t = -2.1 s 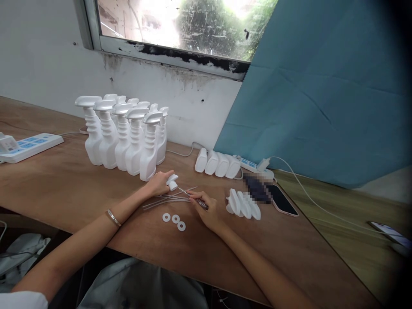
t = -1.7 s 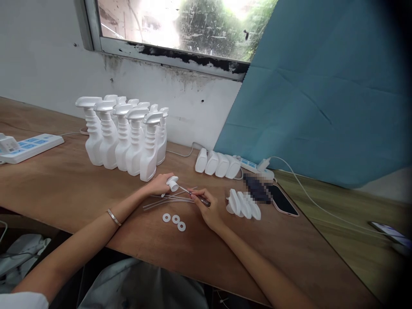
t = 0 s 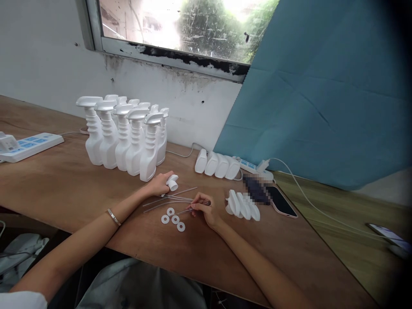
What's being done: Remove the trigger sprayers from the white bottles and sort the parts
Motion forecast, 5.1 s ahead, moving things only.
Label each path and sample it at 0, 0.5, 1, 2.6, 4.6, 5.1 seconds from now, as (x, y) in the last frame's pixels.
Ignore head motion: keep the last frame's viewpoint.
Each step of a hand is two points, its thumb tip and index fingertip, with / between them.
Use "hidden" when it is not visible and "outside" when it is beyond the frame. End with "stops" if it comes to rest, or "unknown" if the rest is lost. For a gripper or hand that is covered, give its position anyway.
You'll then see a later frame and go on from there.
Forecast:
small screwdriver: (192, 208) (194, 202) (195, 203) (192, 204) (184, 210) (184, 210)
white trigger sprayer: (173, 183) (173, 174) (228, 192) (229, 199) stops
white trigger sprayer: (153, 119) (153, 119) (153, 119) (153, 119) (153, 119) (165, 115)
left hand: (167, 188)/(173, 182) (173, 179)/(174, 171) (224, 188)/(228, 188) (193, 138)/(200, 129) unknown
right hand: (192, 204)/(195, 205) (201, 192)/(202, 195) (200, 194)/(201, 196) (198, 196)/(200, 197) (162, 151)/(168, 147) (158, 118)/(160, 123)

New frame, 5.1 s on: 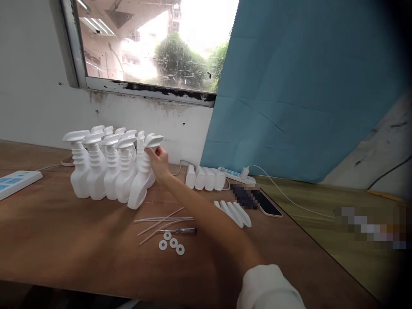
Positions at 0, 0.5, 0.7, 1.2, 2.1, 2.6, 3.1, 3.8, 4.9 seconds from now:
white plastic bottle: (140, 185) (177, 189) (176, 199) (179, 189) (171, 180) (184, 173) (185, 173) (182, 177) (182, 177)
white trigger sprayer: (153, 141) (232, 155) (227, 159) (231, 164) (268, 189) (242, 194) (241, 197) (174, 198) (150, 186)
translucent dip tube: hidden hidden hidden hidden (235, 195) (209, 229) (207, 236) (215, 245) (208, 244)
right hand: (147, 145)/(149, 149) (224, 143)/(221, 150) (217, 149)/(217, 157) (219, 154)/(220, 161) (278, 188)/(266, 192) (248, 191)/(239, 200) (245, 194)/(234, 201) (183, 200)/(184, 216) (194, 189)/(190, 199)

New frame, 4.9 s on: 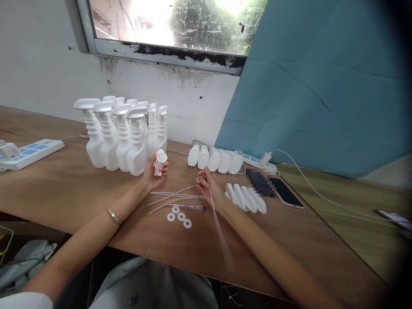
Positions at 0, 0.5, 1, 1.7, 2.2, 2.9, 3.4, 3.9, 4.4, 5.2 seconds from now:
small screwdriver: (190, 207) (190, 207) (190, 207) (190, 207) (190, 207) (190, 207) (190, 207) (190, 207) (189, 207) (203, 192)
white trigger sprayer: (160, 161) (155, 160) (158, 163) (173, 179) (177, 185) (179, 187) (183, 195) (181, 188) (172, 176) (176, 178)
translucent dip tube: (218, 223) (176, 191) (174, 191) hidden hidden hidden hidden hidden hidden hidden
left hand: (155, 153)/(162, 160) (151, 150)/(158, 157) (156, 152)/(162, 159) (176, 168)/(184, 177) (182, 175)/(189, 185) (183, 178)/(191, 185) (186, 183)/(197, 185) (183, 180)/(189, 185) (175, 166)/(180, 174) (177, 168)/(179, 176)
right hand: (207, 167)/(201, 177) (202, 180)/(204, 183) (191, 196)/(188, 185) (193, 180)/(189, 176) (194, 187)/(190, 185) (197, 188)/(192, 187) (200, 187)/(195, 186) (204, 187)/(200, 192) (195, 210)/(193, 205) (210, 200)/(209, 195)

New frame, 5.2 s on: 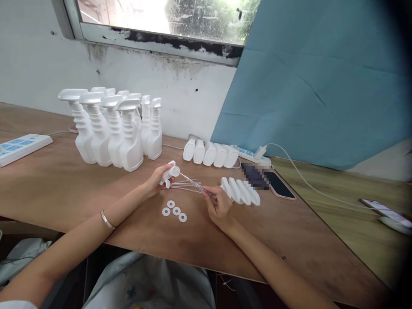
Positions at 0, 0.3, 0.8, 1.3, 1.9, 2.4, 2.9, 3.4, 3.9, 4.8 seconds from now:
small screwdriver: (199, 186) (197, 190) (197, 191) (199, 191) (197, 187) (196, 193) (193, 199) (185, 199) (182, 203) (177, 203)
white trigger sprayer: (171, 173) (175, 176) (177, 178) (176, 180) (173, 180) (171, 186) (169, 192) (190, 172) (216, 188) (217, 187)
left hand: (172, 163)/(174, 170) (179, 170)/(180, 175) (181, 170)/(180, 182) (181, 173)/(177, 182) (178, 174)/(170, 185) unknown
right hand: (206, 194)/(204, 189) (200, 195)/(199, 191) (199, 195)/(198, 191) (200, 192)/(199, 190) (199, 188)/(198, 187) (198, 195)/(198, 194) (194, 199)/(196, 200) (190, 202)/(186, 199) (187, 206)/(183, 202) (186, 207)/(184, 202)

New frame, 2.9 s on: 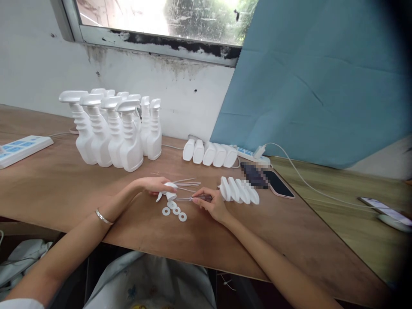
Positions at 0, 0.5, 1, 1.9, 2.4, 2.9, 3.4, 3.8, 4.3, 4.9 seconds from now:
small screwdriver: (192, 198) (184, 199) (181, 202) (176, 202) (179, 203) stops
white trigger sprayer: (169, 191) (189, 172) (215, 188) stops
white plastic bottle: (154, 142) (154, 142) (154, 142) (154, 142) (161, 141) (193, 170) (195, 174) (213, 191) (267, 116) (176, 142)
white trigger sprayer: (155, 104) (155, 104) (155, 104) (161, 100) (165, 97) (151, 124) (146, 145) (155, 167) (154, 164) (149, 161)
translucent dip tube: hidden hidden hidden hidden hidden hidden hidden (163, 164) (171, 148) (157, 139)
left hand: (177, 190)/(169, 193) (187, 170)/(187, 168) (215, 181)/(215, 187) (180, 113)/(181, 97) (171, 113)/(175, 113) (149, 121)/(146, 114) (155, 150)/(147, 138) (159, 161)/(159, 166) (154, 160)/(156, 165) (147, 158)/(150, 161)
right hand: (193, 199)/(195, 199) (189, 201)/(185, 198) (186, 205)/(182, 201) (186, 207)/(183, 201) (192, 201)/(187, 197) (208, 182)/(207, 171) (206, 187)/(218, 175) (220, 209)/(222, 212) (250, 143)/(287, 136) (172, 147)/(173, 139)

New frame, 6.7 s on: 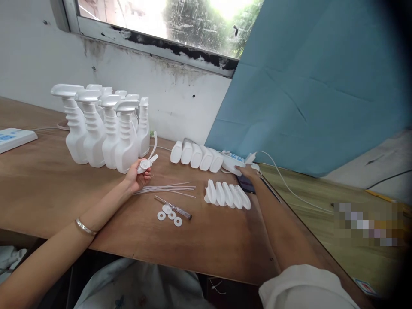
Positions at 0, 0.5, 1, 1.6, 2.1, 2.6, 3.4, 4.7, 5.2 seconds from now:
small screwdriver: (174, 208) (174, 208) (174, 208) (174, 208) (174, 208) (174, 208) (174, 208) (174, 207) (203, 181)
white trigger sprayer: (147, 164) (148, 164) (148, 164) (151, 166) (152, 171) (157, 172) (154, 173) (149, 173) (167, 177)
translucent dip tube: (155, 145) (156, 145) (159, 147) (167, 162) (188, 155) (197, 159) (233, 148) (175, 189) (175, 189)
white plastic bottle: (232, 166) (232, 166) (229, 165) (224, 163) stops
left hand: (146, 160)/(148, 165) (146, 161)/(148, 165) (147, 161)/(149, 165) (150, 163)/(154, 164) (154, 166)/(157, 165) (159, 166)/(164, 166) (158, 167)/(162, 167) (155, 168)/(159, 167) (172, 172)/(170, 175)

